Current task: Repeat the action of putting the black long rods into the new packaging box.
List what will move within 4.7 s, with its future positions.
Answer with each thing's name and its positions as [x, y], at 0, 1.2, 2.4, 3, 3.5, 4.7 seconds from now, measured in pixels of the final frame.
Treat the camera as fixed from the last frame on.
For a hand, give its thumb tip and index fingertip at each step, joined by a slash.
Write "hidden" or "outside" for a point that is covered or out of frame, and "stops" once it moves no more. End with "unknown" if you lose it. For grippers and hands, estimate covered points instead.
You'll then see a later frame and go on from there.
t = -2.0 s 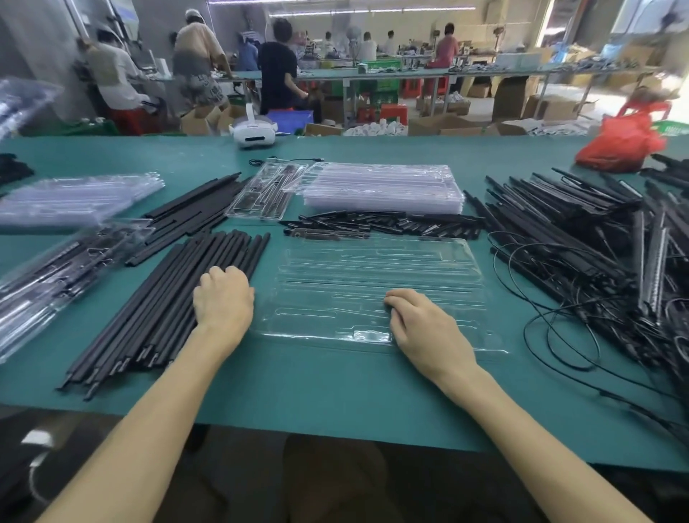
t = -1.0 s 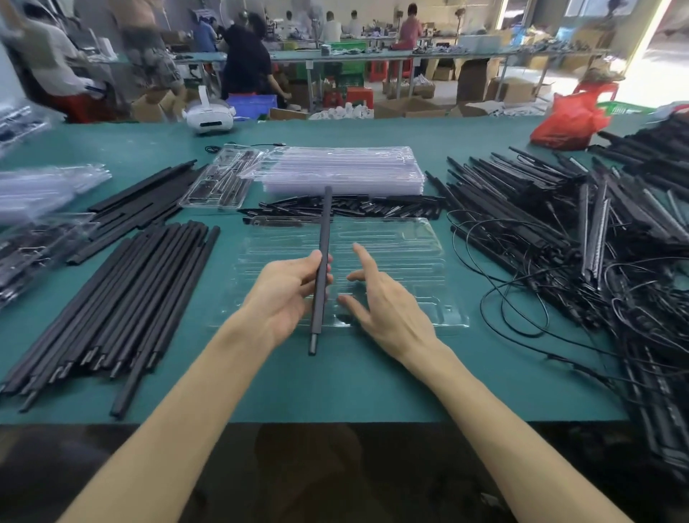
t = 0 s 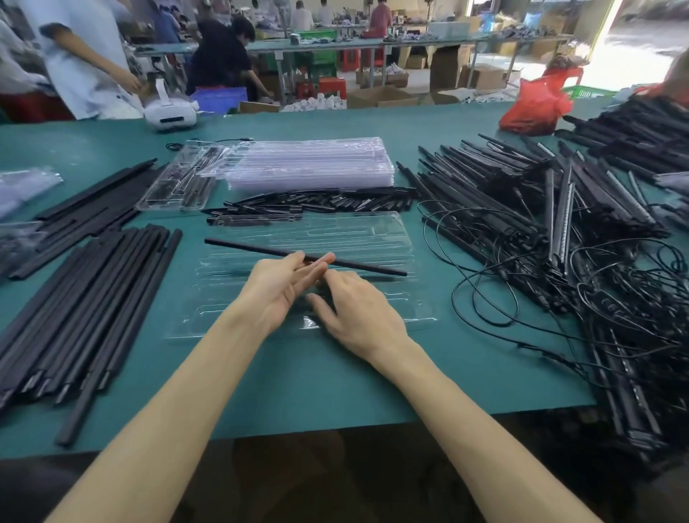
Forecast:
long black rod: [306, 258] [308, 278] [309, 292] stops
short black pointed stake: hidden hidden [328, 218] [350, 266] [343, 305] [347, 307]
left hand: [304, 256]/[307, 258] [307, 273]/[310, 269] [304, 272]/[309, 272] [307, 275]/[311, 275] [324, 277]/[313, 280] [340, 297]/[318, 284]
right hand: [312, 295]/[323, 285] [324, 298]/[319, 292] [336, 211]/[336, 208] [375, 273]/[367, 266] [367, 301]/[362, 298] [371, 296]/[369, 298]

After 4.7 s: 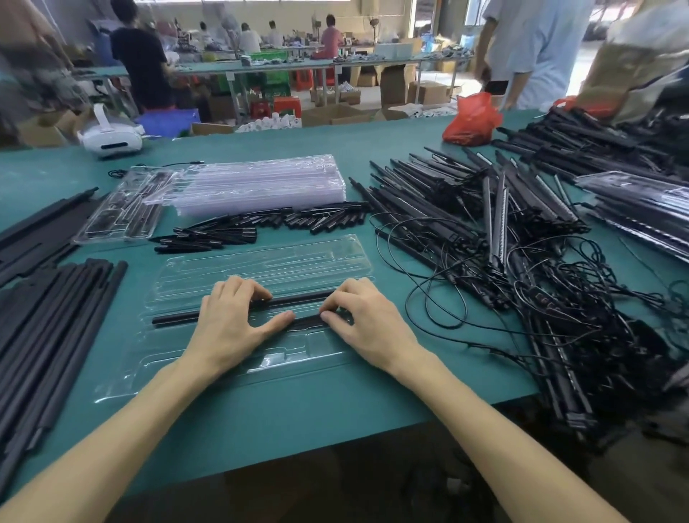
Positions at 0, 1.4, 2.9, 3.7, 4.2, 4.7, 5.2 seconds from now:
short black pointed stake: [301, 324] [345, 323] stops
black LED light bar bundle: [495, 219] [500, 197] [492, 193] [431, 203] [420, 205] stops
left hand: [293, 314]/[270, 303] [348, 287]/[340, 271] stops
right hand: [322, 310]/[322, 312] [481, 213]/[510, 209] [480, 205]/[501, 212] [430, 219]/[456, 213] [434, 227]/[446, 214] [445, 177]/[459, 179] [452, 162]/[463, 160]

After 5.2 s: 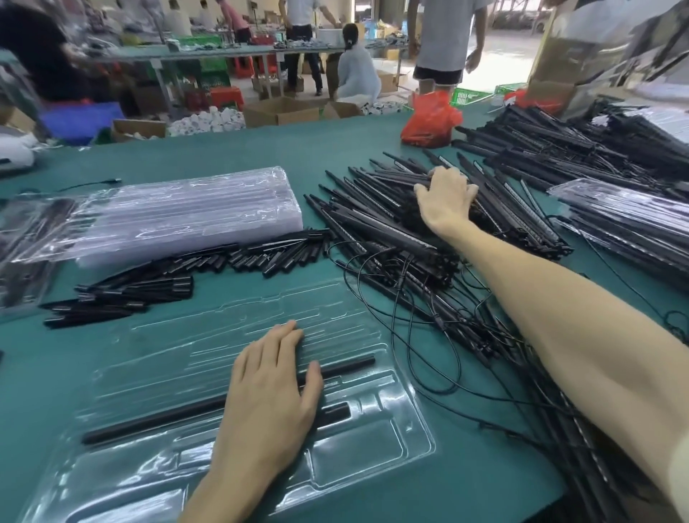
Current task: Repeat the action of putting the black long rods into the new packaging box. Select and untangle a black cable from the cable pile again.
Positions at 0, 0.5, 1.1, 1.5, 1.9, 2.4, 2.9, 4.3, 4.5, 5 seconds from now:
black LED light bar bundle: [431, 181] [378, 112] [257, 321] [260, 369] [238, 387] [156, 412] [100, 397] [145, 415] [156, 446] [184, 437]
black cable with inline controller: hidden hidden hidden hidden [434, 366] [362, 350] [372, 322] [409, 345] [478, 350] [527, 340]
left hand: [316, 362]/[304, 329] [314, 361]/[302, 329] [273, 353]/[288, 336] [274, 359]/[275, 326] [304, 377]/[300, 340] [232, 379]/[234, 349] [171, 358]/[172, 332] [221, 413]/[218, 376] [299, 388]/[299, 355] [523, 347]/[530, 334]
right hand: [422, 179]/[434, 176] [413, 101]/[420, 107] [307, 329]/[315, 299] [339, 370]/[335, 344] [338, 364]/[343, 330] [354, 356]/[352, 334] [376, 355]/[392, 300] [429, 332]/[407, 328] [511, 348]/[482, 344] [554, 359]/[526, 331]

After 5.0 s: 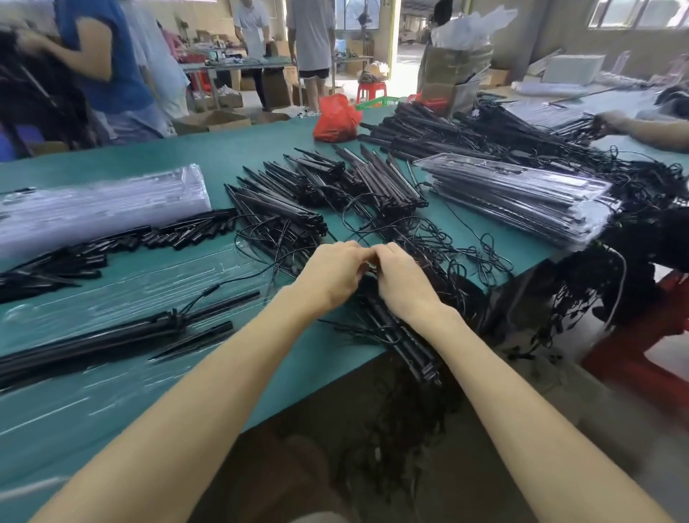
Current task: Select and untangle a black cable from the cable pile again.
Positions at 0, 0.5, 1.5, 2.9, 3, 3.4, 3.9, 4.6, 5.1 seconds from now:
black cable with inline controller: [368, 261] [362, 253] [345, 255] [334, 249] [328, 246] [313, 249] [322, 235] [371, 262] [367, 257]
left hand: [361, 263]/[371, 257] [355, 254]/[358, 250] [321, 241]/[316, 238] [296, 206]/[305, 220] [279, 202]/[290, 216] [259, 211]/[272, 225] [266, 192]/[276, 206] [367, 290]/[375, 269] [369, 248]/[376, 273]
right hand: [386, 271]/[370, 256] [376, 266]/[367, 251] [378, 261]/[370, 253] [381, 254]/[368, 256] [378, 256]/[366, 259] [348, 265]/[357, 274] [356, 248]/[358, 256] [367, 244]/[373, 259] [371, 250]/[366, 259]

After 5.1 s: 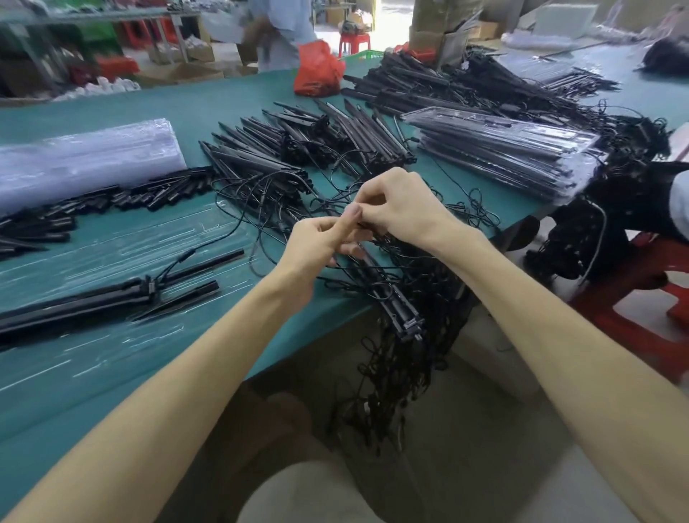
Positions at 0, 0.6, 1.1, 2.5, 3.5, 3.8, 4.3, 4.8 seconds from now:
black cable with inline controller: [355, 213] [353, 232] [355, 228] [380, 228] [341, 173] [348, 207] [379, 239] [386, 259]
left hand: [357, 203]/[364, 229] [328, 225]/[335, 244] [337, 238]/[318, 250] [381, 223]/[387, 251] [374, 209]/[374, 219] [343, 190]/[351, 199] [390, 266]/[380, 248] [397, 280]/[392, 276]
right hand: [358, 206]/[354, 215] [380, 239]/[373, 239] [377, 224]/[369, 224] [379, 217]/[384, 247] [323, 129]/[319, 146] [369, 227]/[365, 241] [384, 242]/[381, 253] [390, 251]/[393, 260]

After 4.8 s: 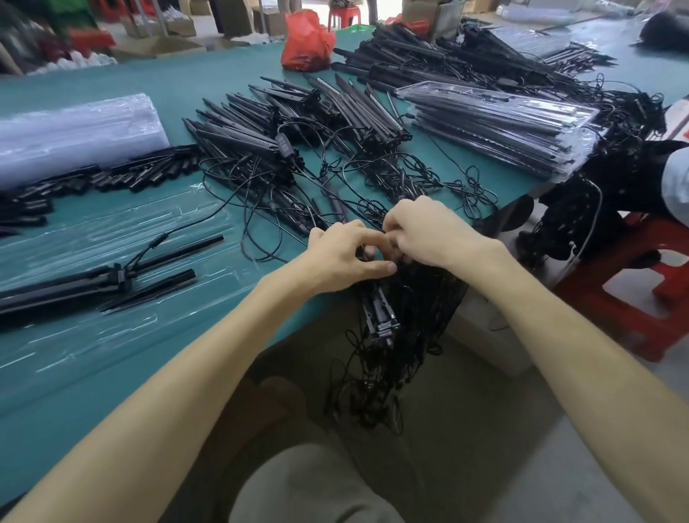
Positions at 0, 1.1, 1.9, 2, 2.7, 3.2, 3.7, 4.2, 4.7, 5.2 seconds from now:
left hand: [397, 261]/[391, 257] [392, 266]/[390, 263] [397, 270]/[382, 269] [391, 270]/[378, 264] [386, 264]/[386, 256] [386, 252]/[380, 250] [384, 234]/[371, 258] [388, 244]/[361, 269] [387, 236]/[372, 256] [386, 235]/[369, 261]
right hand: [389, 231]/[392, 240] [372, 216]/[373, 228] [379, 242]/[382, 251] [382, 239]/[383, 250] [381, 241]/[384, 249] [374, 257]/[382, 258] [375, 219]/[389, 224] [384, 204]/[396, 214] [370, 233]/[389, 238] [371, 226]/[386, 250]

